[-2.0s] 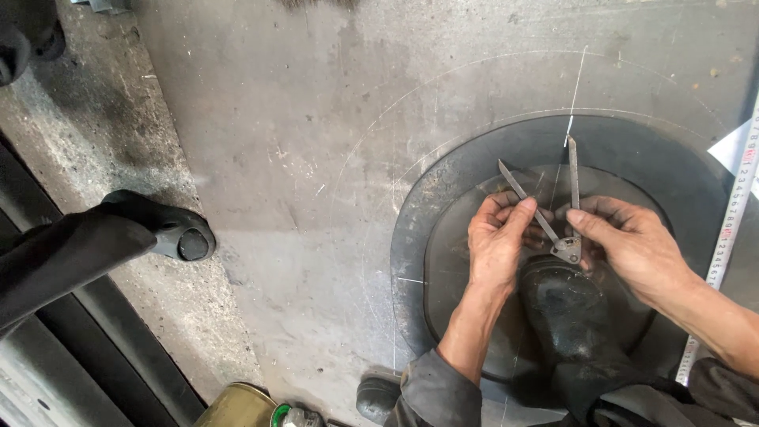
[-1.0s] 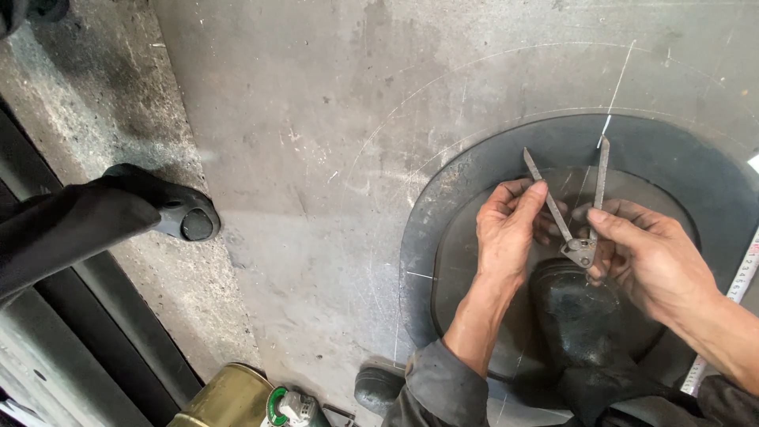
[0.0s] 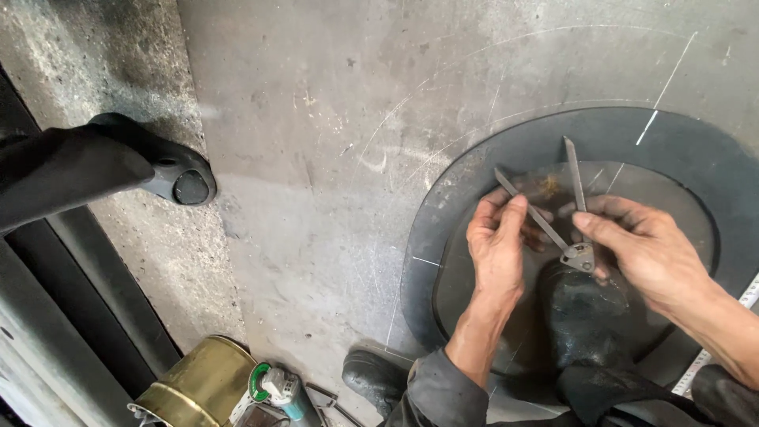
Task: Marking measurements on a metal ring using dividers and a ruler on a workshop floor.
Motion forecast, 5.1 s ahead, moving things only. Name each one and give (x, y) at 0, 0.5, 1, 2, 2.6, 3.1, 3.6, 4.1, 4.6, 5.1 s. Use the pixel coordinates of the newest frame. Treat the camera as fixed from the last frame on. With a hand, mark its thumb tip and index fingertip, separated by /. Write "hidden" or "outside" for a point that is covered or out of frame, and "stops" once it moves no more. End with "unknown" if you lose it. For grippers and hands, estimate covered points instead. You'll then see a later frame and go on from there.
small metal dividers: (562, 223) (558, 219) (554, 217) (503, 231) (503, 226) stops
left hand: (520, 198)/(526, 191) (511, 195)/(516, 187) (506, 192)/(512, 184) (454, 217)/(463, 210) (454, 211)/(463, 204) (455, 207)/(464, 198) (451, 208)/(462, 200) (452, 206)/(462, 197) (451, 203)/(461, 196) (457, 206)/(466, 198)
right hand: (583, 217)/(573, 220) (575, 214)/(566, 214) (574, 209)/(566, 211) (517, 224)/(519, 228) (517, 219)/(518, 222) (515, 218)/(514, 221) (515, 218)/(515, 218) stops

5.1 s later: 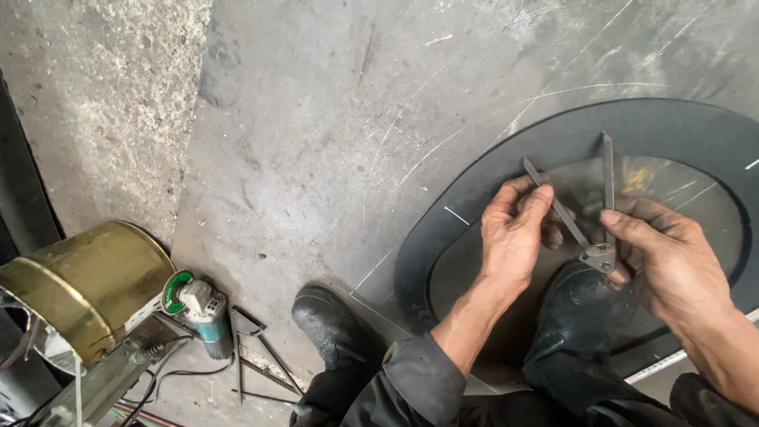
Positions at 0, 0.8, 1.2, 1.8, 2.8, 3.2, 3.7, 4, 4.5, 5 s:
small metal dividers: (587, 219) (592, 219) (593, 219) (595, 228) (561, 240) (560, 240) (565, 238) (568, 238) (532, 264) (534, 263)
left hand: (546, 188)/(550, 183) (548, 186)/(553, 182) (548, 187)/(553, 184) (543, 203)/(546, 195) (513, 222)/(518, 215) (510, 220)/(517, 210) (515, 221)/(520, 210) (512, 228)/(518, 216) (485, 252)/(489, 246) (487, 253)/(491, 244)
right hand: (609, 213)/(597, 215) (615, 215)/(604, 217) (619, 213)/(606, 217) (622, 220)/(615, 226) (583, 234)/(576, 231) (584, 230)/(580, 229) (594, 223)/(592, 237) (596, 226)/(592, 232) (545, 257)/(553, 260) (553, 256)/(561, 259)

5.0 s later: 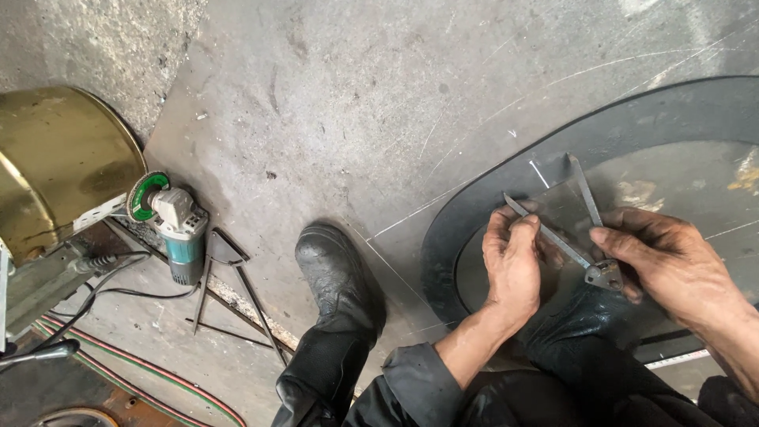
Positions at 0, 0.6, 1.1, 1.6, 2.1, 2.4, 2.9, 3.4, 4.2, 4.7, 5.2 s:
small metal dividers: (576, 237) (579, 241) (584, 239) (532, 263) (536, 261) (536, 262) (539, 258) (550, 267) (560, 264) (573, 262) (555, 271)
left hand: (530, 218)/(534, 211) (532, 216)/(538, 208) (531, 220)/(538, 213) (491, 244)/(497, 241) (493, 242)/(499, 240) (492, 239)/(500, 236) (493, 238)/(502, 234) (500, 242)/(512, 236) (504, 243)/(519, 241) (516, 243)/(530, 243) (503, 260)/(516, 264)
right hand: (598, 233)/(597, 240) (602, 237)/(596, 242) (608, 234)/(602, 233) (548, 261)/(554, 258) (550, 257)/(556, 262) (553, 258)/(557, 261) (558, 254)/(562, 257) (567, 259)/(569, 261) (582, 259)/(587, 250) (595, 255)/(601, 235) (566, 270)/(574, 245)

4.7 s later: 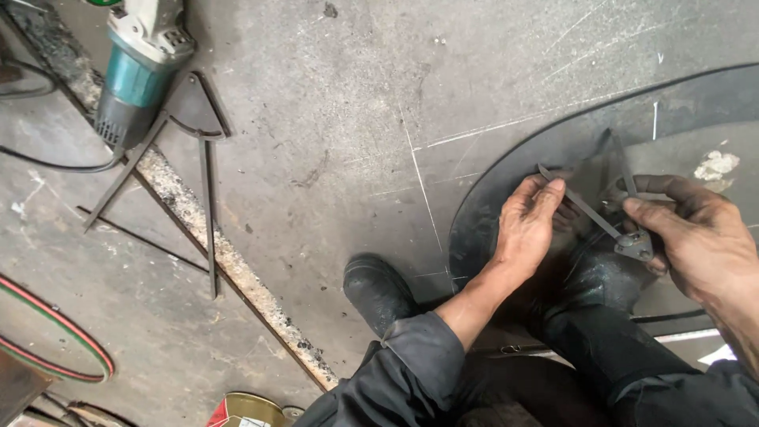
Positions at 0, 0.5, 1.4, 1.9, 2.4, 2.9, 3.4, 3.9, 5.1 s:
small metal dividers: (608, 211) (593, 217) (609, 223) (616, 197) (608, 216) (611, 212) (618, 208) (579, 218) (579, 224)
dark flat metal ring: (658, 208) (658, 208) (658, 208) (698, 205) (663, 221) stops
left hand: (559, 184)/(568, 189) (538, 203)/(550, 209) (532, 235)/(504, 215) (521, 221)/(509, 177) (540, 195)/(544, 191) (546, 188)/(552, 184) (547, 185)/(553, 182) (516, 205)/(523, 209) (514, 213)/(522, 216)
right hand: (633, 206)/(634, 192) (609, 214)/(612, 195) (628, 217)/(631, 206) (637, 200)/(639, 189) (637, 212)/(636, 199) (641, 207)/(644, 194) (643, 199)/(645, 183) (601, 214)/(608, 201) (603, 219)/(605, 203)

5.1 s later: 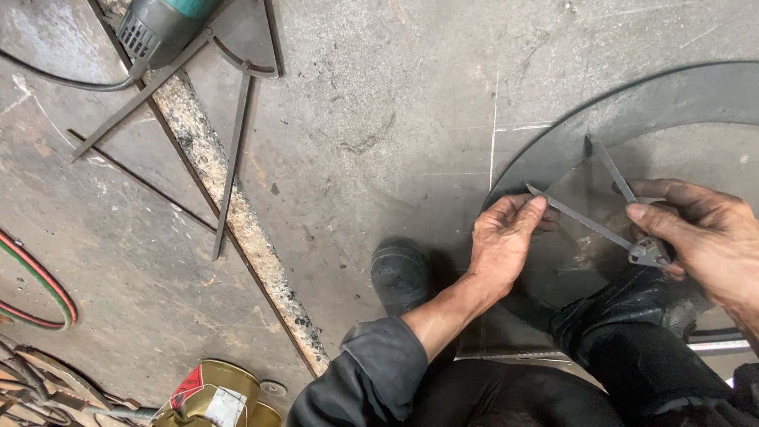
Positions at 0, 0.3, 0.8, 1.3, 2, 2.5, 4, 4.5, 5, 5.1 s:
small metal dividers: (608, 217) (613, 216) (617, 218) (627, 213) (581, 239) (579, 239) (569, 243) (572, 243) (621, 236) (643, 236)
left hand: (541, 202)/(546, 204) (549, 205)/(557, 207) (564, 209)/(573, 214) (569, 209)/(586, 218) (538, 242)/(552, 251) (536, 240)/(550, 249) (528, 239)/(541, 253) (534, 237)/(547, 247) (588, 220)/(591, 225) (612, 207)/(611, 205)
right hand: (635, 212)/(635, 193) (641, 208)/(636, 191) (642, 210)/(638, 194) (651, 205)/(651, 186) (598, 237)/(607, 217) (596, 235)/(600, 215) (586, 241)/(594, 223) (593, 239)/(605, 219) (622, 262)/(624, 236) (631, 254)/(634, 231)

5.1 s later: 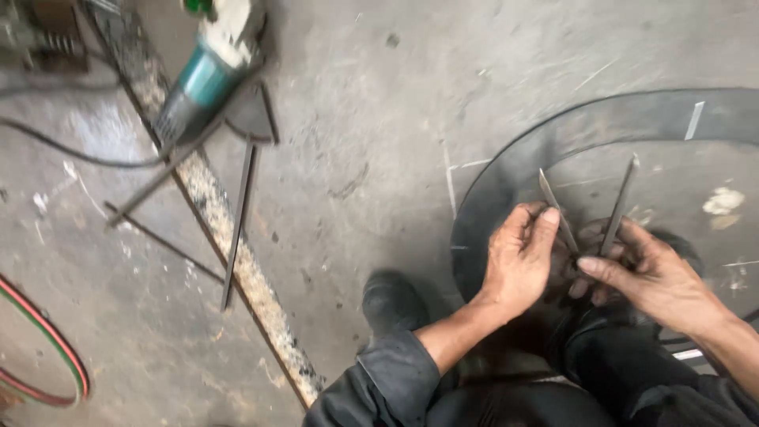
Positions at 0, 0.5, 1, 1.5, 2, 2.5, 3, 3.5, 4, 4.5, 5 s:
small metal dividers: (587, 240) outside outside outside outside (625, 125) outside outside outside outside outside
white measuring tape ruler: (688, 355) (688, 355) (688, 355) (688, 355) (688, 355) (688, 355) outside outside outside (740, 191) outside
left hand: (552, 215)/(554, 215) (553, 129)/(549, 87) (645, 122)/(648, 74) (510, 114)/(508, 72) (515, 110)/(512, 69) (608, 76)/(584, 65) outside outside outside outside outside
right hand: (585, 259)/(587, 241) (749, 92)/outside outside outside (755, 41)/(756, 43) (638, 148)/(619, 141) (747, 277)/(753, 284) outside outside outside outside

